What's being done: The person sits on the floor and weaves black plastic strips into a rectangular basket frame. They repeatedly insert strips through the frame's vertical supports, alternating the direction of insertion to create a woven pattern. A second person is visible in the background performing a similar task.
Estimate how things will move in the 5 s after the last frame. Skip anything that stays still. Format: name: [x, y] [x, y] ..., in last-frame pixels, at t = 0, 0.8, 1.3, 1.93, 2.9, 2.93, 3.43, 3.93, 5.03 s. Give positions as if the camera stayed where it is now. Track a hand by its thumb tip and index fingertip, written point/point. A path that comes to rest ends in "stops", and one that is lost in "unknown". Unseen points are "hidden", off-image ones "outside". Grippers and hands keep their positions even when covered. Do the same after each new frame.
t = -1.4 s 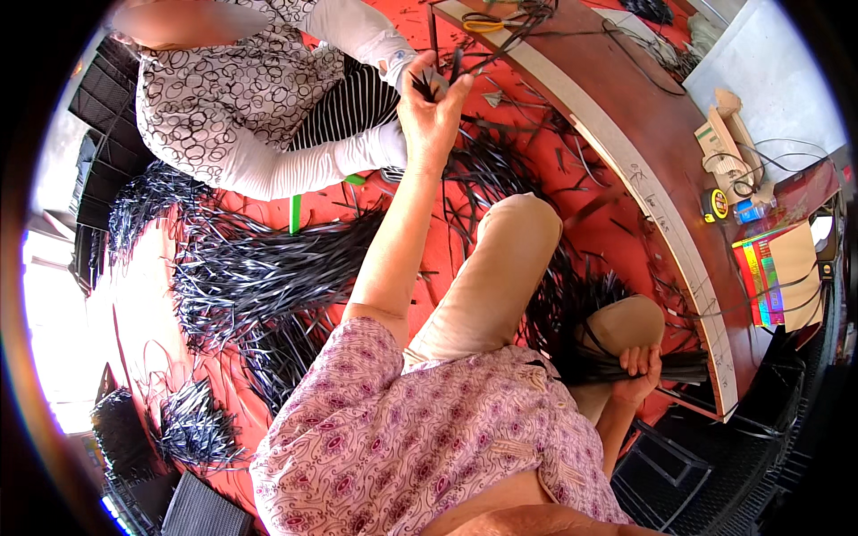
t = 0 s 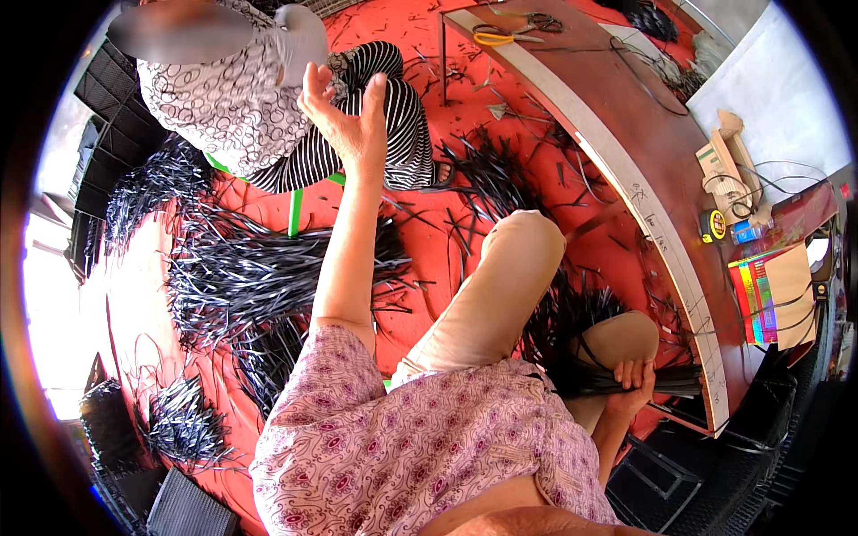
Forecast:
thick bundle of black plastic strips: [598, 379] [597, 378] [593, 377] [615, 409] [613, 418] [610, 418] [611, 419] [612, 419] [621, 415]
small bunch of long black plastic strips: hidden [442, 20] [440, 61] [661, 265] [592, 199] [579, 193] [592, 203] [588, 204] [653, 262]
left hand: [388, 77]/[311, 65] [438, 56]/[366, 0] [486, 105]/[497, 87] [692, 307]/[669, 295] [694, 389]/[691, 387] [694, 388]/[691, 385] [695, 386]/[692, 384] [693, 386]/[691, 383] [700, 375]/[694, 369]
right hand: [654, 360]/[649, 362] [652, 362]/[649, 366] [649, 364]/[648, 365] [657, 403]/[648, 402] [661, 426]/[648, 425] [661, 426]/[648, 425] [662, 426]/[650, 424] [661, 425]/[649, 423] [657, 420]/[644, 419]

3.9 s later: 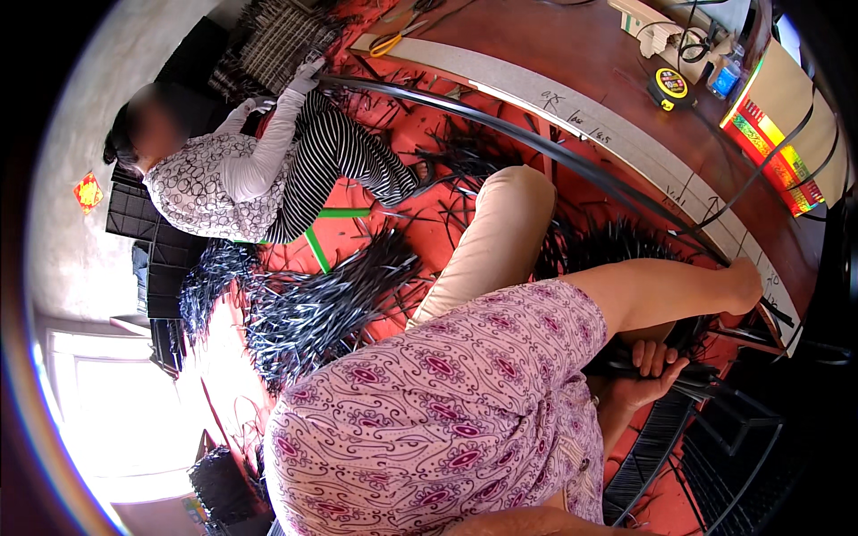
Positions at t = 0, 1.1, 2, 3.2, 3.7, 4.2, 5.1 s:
thick bundle of black plastic strips: [619, 364] [619, 357] [619, 361] [619, 361] [612, 361] [621, 309] [578, 301]
small bunch of long black plastic strips: [536, 141] [608, 165] [570, 129] [570, 128] [581, 244] [503, 255] hidden
left hand: [743, 300]/[741, 297] [741, 282]/[733, 277] [740, 292]/[739, 288] [738, 293]/[739, 288] [701, 309]/[688, 290] [604, 299]/[623, 253] [554, 327]/[584, 265]
right hand: [691, 362]/[670, 362] [681, 356]/[660, 358] [691, 359]/[668, 362] [690, 360]/[669, 361] [680, 345]/[669, 343] [632, 280]/[622, 263] [631, 267]/[613, 278]

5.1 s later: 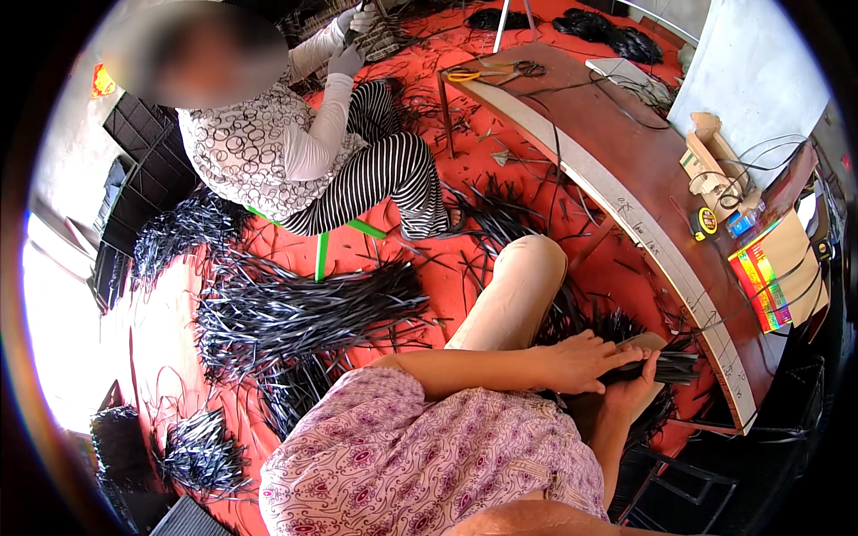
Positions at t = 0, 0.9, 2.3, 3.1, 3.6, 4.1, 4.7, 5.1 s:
thick bundle of black plastic strips: [619, 371] [608, 412] [615, 417] [640, 421] [625, 414] stops
small bunch of long black plastic strips: hidden hidden [657, 300] [670, 277] [620, 240] [615, 231] stops
left hand: [598, 389]/[637, 344] [324, 96]/[239, 105] [716, 371]/[710, 356] [721, 362]/[729, 359] [715, 374]/[721, 368] stops
right hand: [660, 352]/[646, 358] [673, 396]/[661, 403] [661, 410]/[646, 415] [669, 420]/[652, 424] stops

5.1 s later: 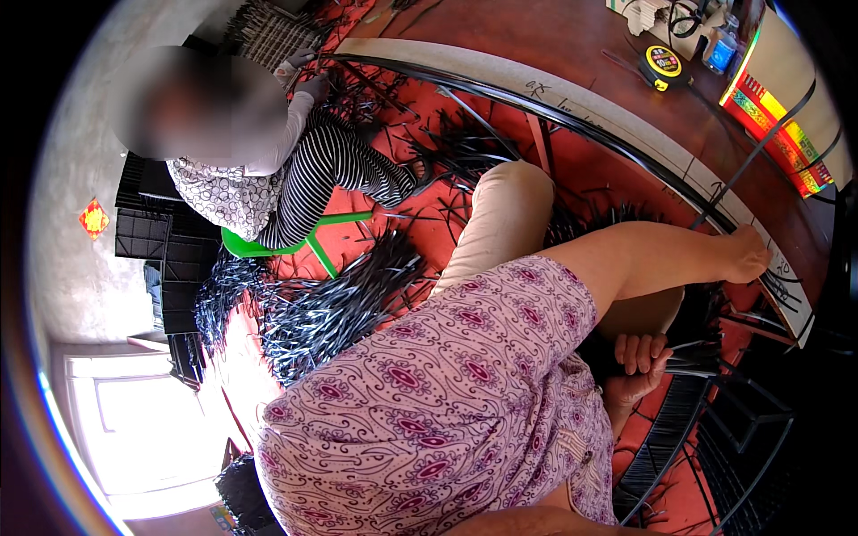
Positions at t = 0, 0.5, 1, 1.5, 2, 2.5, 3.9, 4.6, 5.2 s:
thick bundle of black plastic strips: [606, 359] [604, 357] [602, 358] [603, 359] [576, 343] [563, 345] [584, 366] [650, 349] [610, 349]
small bunch of long black plastic strips: [563, 118] [567, 119] [569, 120] [555, 206] [493, 236] hidden hidden hidden hidden
small bunch of long black plastic strips: hidden hidden hidden hidden hidden [193, 187] [608, 232] [608, 142] [584, 119]
left hand: [755, 264]/[761, 253] [755, 263]/[758, 254] [754, 266]/[759, 255] [665, 313]/[671, 293] [607, 338]/[636, 294] [329, 336]/[300, 298] [753, 279]/[713, 288] [770, 276]/[763, 271] [786, 239]/[769, 234]
right hand: [676, 351]/[656, 357] [675, 351]/[657, 357] [674, 351]/[655, 357] [668, 346]/[656, 341] [638, 335]/[634, 295] [653, 333]/[630, 338] [650, 356]/[631, 359] [651, 351]/[645, 340] [658, 344]/[650, 339]

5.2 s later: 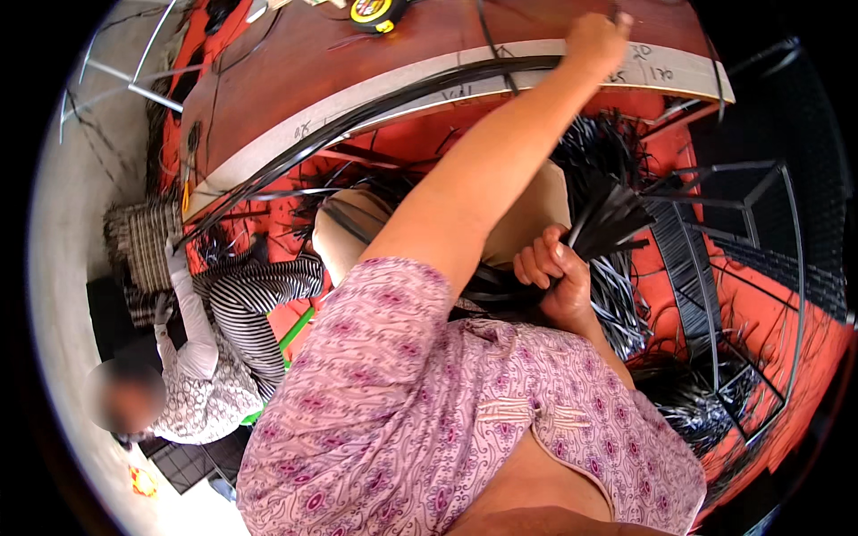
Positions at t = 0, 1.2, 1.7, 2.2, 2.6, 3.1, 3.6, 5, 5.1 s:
thick bundle of black plastic strips: [516, 288] [555, 247] [576, 214] [568, 217] [576, 217] [579, 211] [521, 227] [416, 310] [419, 311]
small bunch of long black plastic strips: [355, 118] [370, 237] [383, 124] [368, 134] [371, 128] [366, 124] [384, 219] hidden hidden
left hand: [625, 29]/[608, 40] [674, 47]/[669, 86] [666, 79]/[655, 80] [665, 55]/[651, 67] [663, 48]/[652, 61] [661, 45]/[651, 62] [614, 74]/[595, 96] [174, 323]/[164, 318] [173, 323]/[166, 317]
right hand: [559, 245]/[550, 246] [623, 181]/[608, 182] [608, 155]/[612, 173] [607, 152]/[606, 162] [607, 153]/[608, 165] [605, 153]/[609, 168] [556, 163]/[556, 168] [415, 288]/[440, 280] [416, 288]/[440, 281]

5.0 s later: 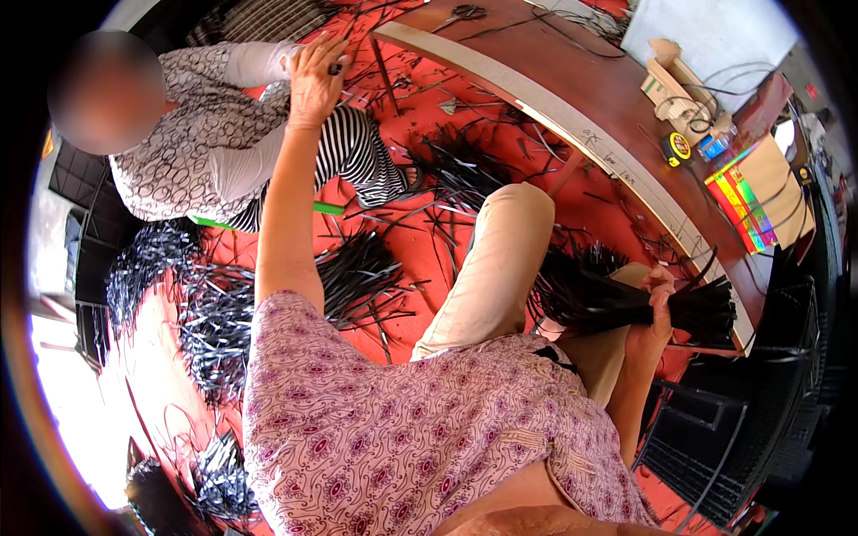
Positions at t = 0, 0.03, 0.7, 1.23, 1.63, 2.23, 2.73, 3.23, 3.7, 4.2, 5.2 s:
thick bundle of black plastic strips: [619, 307] [621, 309] [628, 367] [631, 362] [632, 359] [631, 359] [632, 367] stops
small bunch of long black plastic strips: [334, 68] [335, 66] [609, 192] [671, 295] [662, 209] [610, 185] [582, 163] [578, 165] [579, 165] [580, 166] [598, 166]
left hand: [345, 59]/[346, 42] [345, 57]/[346, 44] [644, 259]/[609, 271] [700, 433]/[693, 424] [740, 317]/[726, 307] [715, 319]/[711, 315] stops
right hand: [663, 296]/[656, 305] [663, 297]/[655, 305] [676, 362]/[660, 365] [663, 354]/[657, 351] [672, 358]/[658, 361] [679, 362]/[667, 366] stops

